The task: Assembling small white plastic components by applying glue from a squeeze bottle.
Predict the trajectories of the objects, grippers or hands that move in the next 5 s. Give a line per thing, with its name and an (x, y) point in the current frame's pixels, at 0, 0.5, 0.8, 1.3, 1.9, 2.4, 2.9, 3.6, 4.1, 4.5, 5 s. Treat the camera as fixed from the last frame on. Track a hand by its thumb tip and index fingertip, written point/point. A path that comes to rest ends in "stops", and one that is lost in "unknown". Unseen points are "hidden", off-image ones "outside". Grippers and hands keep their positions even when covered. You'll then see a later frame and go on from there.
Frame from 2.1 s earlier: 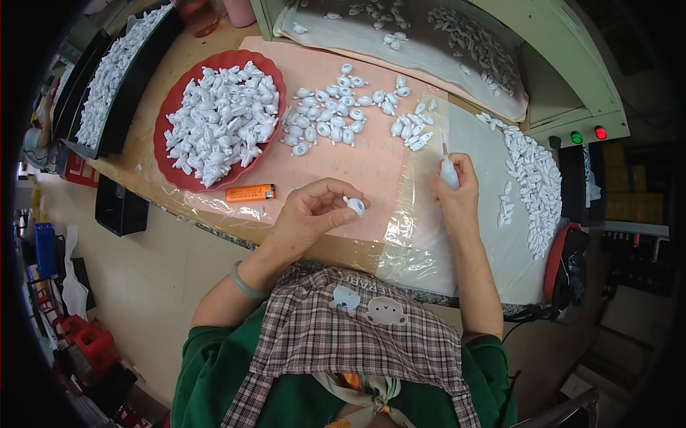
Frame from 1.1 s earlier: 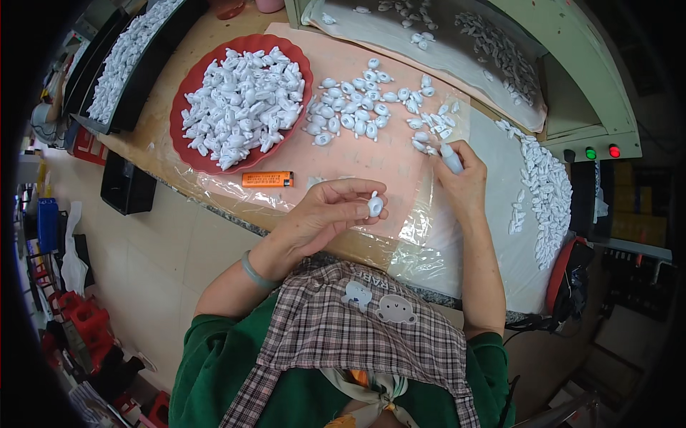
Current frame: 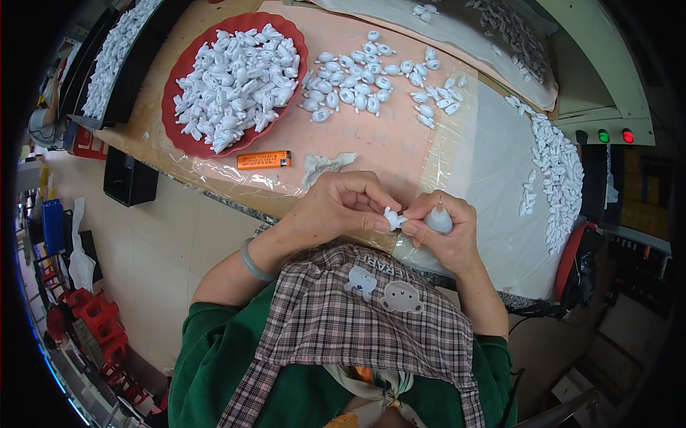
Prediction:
translucent glue squeeze bottle: (438, 219) (433, 225) (432, 226) (432, 227) (437, 232) (417, 253) (448, 233) (439, 232) (454, 211) (474, 202) (471, 215)
white plastic figurine body: (391, 218) (387, 225) (388, 226) (386, 227) (392, 221) (319, 157) (246, 95) hidden hidden hidden hidden
small white plastic limb piece: (402, 219) (396, 227) (397, 227) (396, 228) (401, 223) (398, 219) (255, 97) hidden hidden hidden hidden
white plastic figurine body: (320, 114) (320, 114) (320, 114) (320, 114) (320, 114) (320, 114) (320, 114) (349, 142) (372, 165) (382, 178) (393, 188)
right hand: (404, 224)/(412, 217) (397, 231)/(406, 225) (397, 233)/(406, 227) (397, 233)/(405, 226) (400, 228)/(408, 220) (394, 228)/(406, 220) (428, 218)/(437, 211) (425, 219)/(432, 213) (445, 209)/(457, 192) (467, 203)/(477, 186) (478, 222)/(486, 190)

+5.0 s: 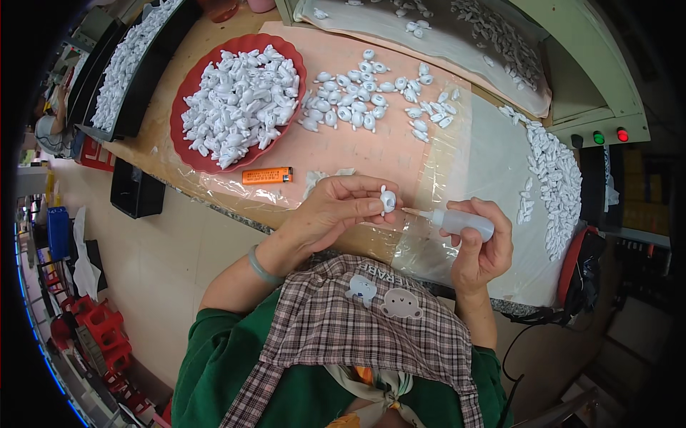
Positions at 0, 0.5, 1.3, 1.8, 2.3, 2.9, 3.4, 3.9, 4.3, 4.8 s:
translucent glue squeeze bottle: (463, 224) (458, 227) (457, 229) (449, 235) (465, 215) (440, 148) (441, 150) (437, 150) (432, 205) (426, 218)
white plastic figurine body: (388, 200) (388, 203) (390, 210) (384, 204) (383, 199) (374, 196) (372, 197) (370, 196) (377, 203) (381, 215)
small white plastic limb piece: (420, 136) (420, 136) (420, 136) (420, 136) (420, 136) (418, 135) (422, 144) (416, 145) (390, 203) (390, 215)
left hand: (378, 203)/(395, 188) (378, 205)/(395, 191) (382, 210)/(397, 201) (379, 206)/(386, 195) (378, 202)/(384, 190) (369, 200)/(376, 190) (368, 200)/(374, 191) (365, 200)/(372, 188) (371, 206)/(382, 192) (378, 222)/(386, 207)
right hand: (469, 230)/(477, 198) (463, 231)/(470, 202) (459, 234)/(469, 208) (445, 239)/(461, 217) (462, 217)/(473, 197) (429, 148)/(434, 130) (427, 152)/(431, 136) (421, 150)/(427, 137) (399, 207)/(402, 199) (395, 219)/(405, 213)

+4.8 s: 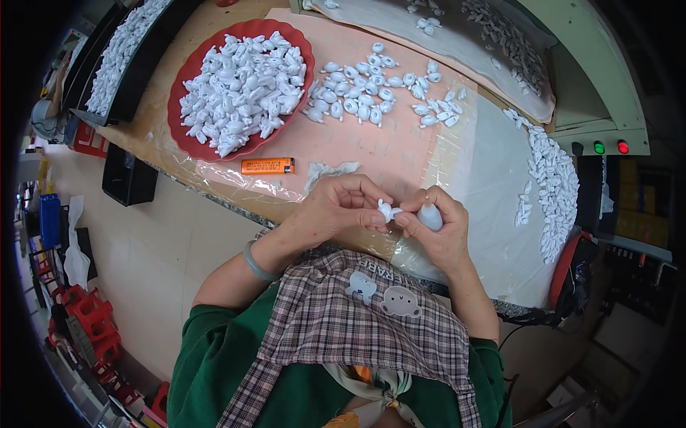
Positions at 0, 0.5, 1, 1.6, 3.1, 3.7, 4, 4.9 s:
translucent glue squeeze bottle: (430, 216) (427, 222) (425, 224) (429, 242) (419, 272) (447, 222) (446, 204) (387, 189)
white plastic figurine body: (385, 211) (384, 223) (382, 226) (383, 222) (386, 243) (369, 193) (349, 179) hidden
small white plastic limb piece: (397, 212) (395, 223) (393, 225) (397, 222) (396, 241) (382, 188) (355, 170) hidden
left hand: (382, 218)/(390, 203) (378, 229)/(384, 217) (378, 231)/(382, 219) (377, 232)/(387, 216) (378, 244)/(388, 235) (361, 193)/(376, 173) (335, 170)/(356, 159) (391, 210)/(399, 190)
right hand: (398, 216)/(409, 210) (397, 224)/(402, 222) (393, 227)/(401, 224) (394, 231)/(404, 222) (392, 254)/(398, 242) (418, 220)/(430, 195) (430, 206)/(428, 190) (409, 193)/(410, 154)

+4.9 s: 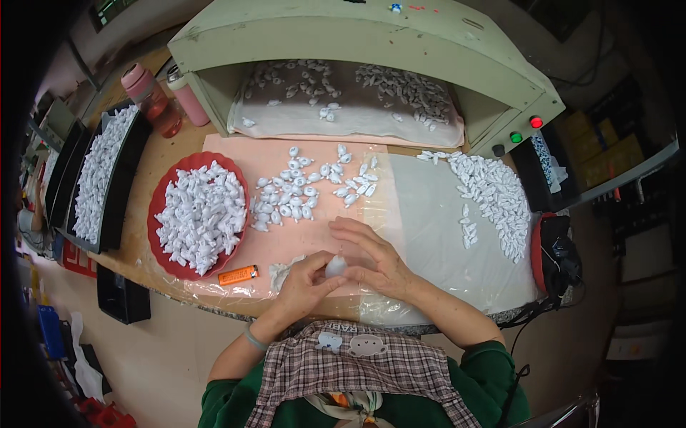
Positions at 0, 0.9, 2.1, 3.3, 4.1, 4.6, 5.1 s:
handful of white plastic pieces: hidden hidden (374, 199) (368, 215) stops
right hand: (345, 266)/(336, 235) (403, 96)/(429, 78) (367, 205)/(364, 187) (422, 123)/(425, 109) (373, 86)/(377, 68) (413, 77)/(418, 63) (423, 99)/(432, 90)

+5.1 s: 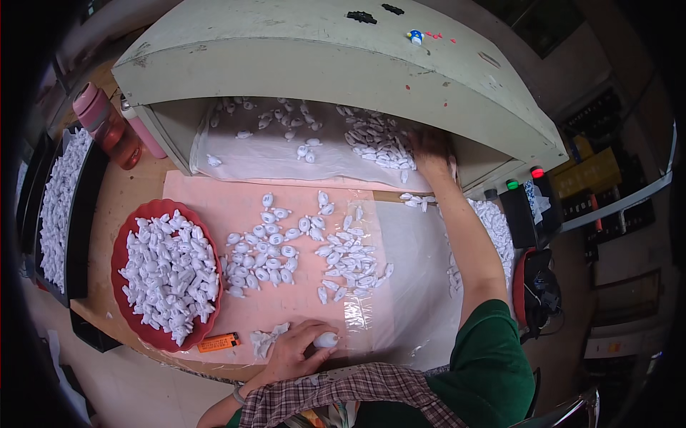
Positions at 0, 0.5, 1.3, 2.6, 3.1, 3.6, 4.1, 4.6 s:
translucent glue squeeze bottle: (325, 340) (324, 340) (324, 341) (327, 338) (321, 327) (382, 321) (380, 318) (394, 322)
handful of white plastic pieces: hidden (403, 161) (389, 153) (349, 281) (359, 289) stops
left hand: (332, 349)/(332, 329) (332, 349)/(331, 330) (332, 351)/(332, 331) (332, 346)/(333, 326) (330, 341)/(327, 319) (331, 318)/(338, 296) (319, 259)/(316, 249) (324, 337)/(327, 320)
right hand: (408, 131)/(418, 120) (398, 166)/(420, 138) (388, 163)/(402, 134) (349, 288)/(346, 267) (376, 288)/(364, 270) (381, 330)/(372, 310) (383, 324)/(375, 305) (400, 328)/(384, 302)

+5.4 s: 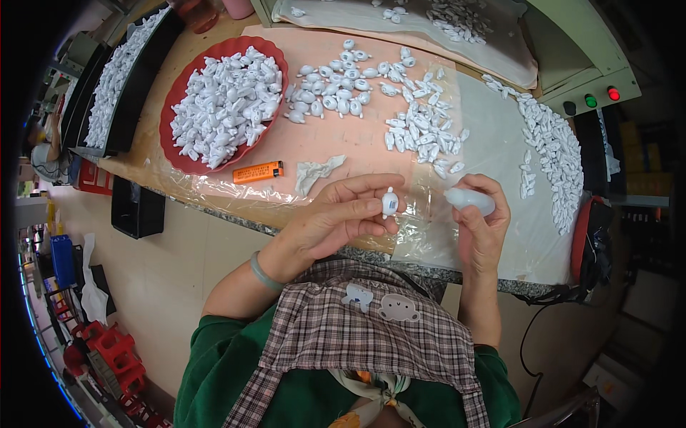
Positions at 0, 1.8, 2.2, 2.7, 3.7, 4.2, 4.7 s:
translucent glue squeeze bottle: (471, 201) (464, 227) (462, 227) (463, 227) (453, 241) (446, 237) (446, 239)
white plastic figurine body: (389, 202) (391, 217) (390, 218) (390, 220) (381, 203) stops
left hand: (378, 204)/(399, 183) (383, 213)/(399, 200) (382, 214)/(399, 202) (381, 215)/(400, 204) (379, 213)/(378, 190) stops
right hand: (464, 207)/(465, 177) (470, 236)/(481, 195) (467, 236)/(478, 196) (468, 235)/(479, 196) (442, 260)/(472, 219) (435, 252)/(464, 214) (435, 254)/(463, 218)

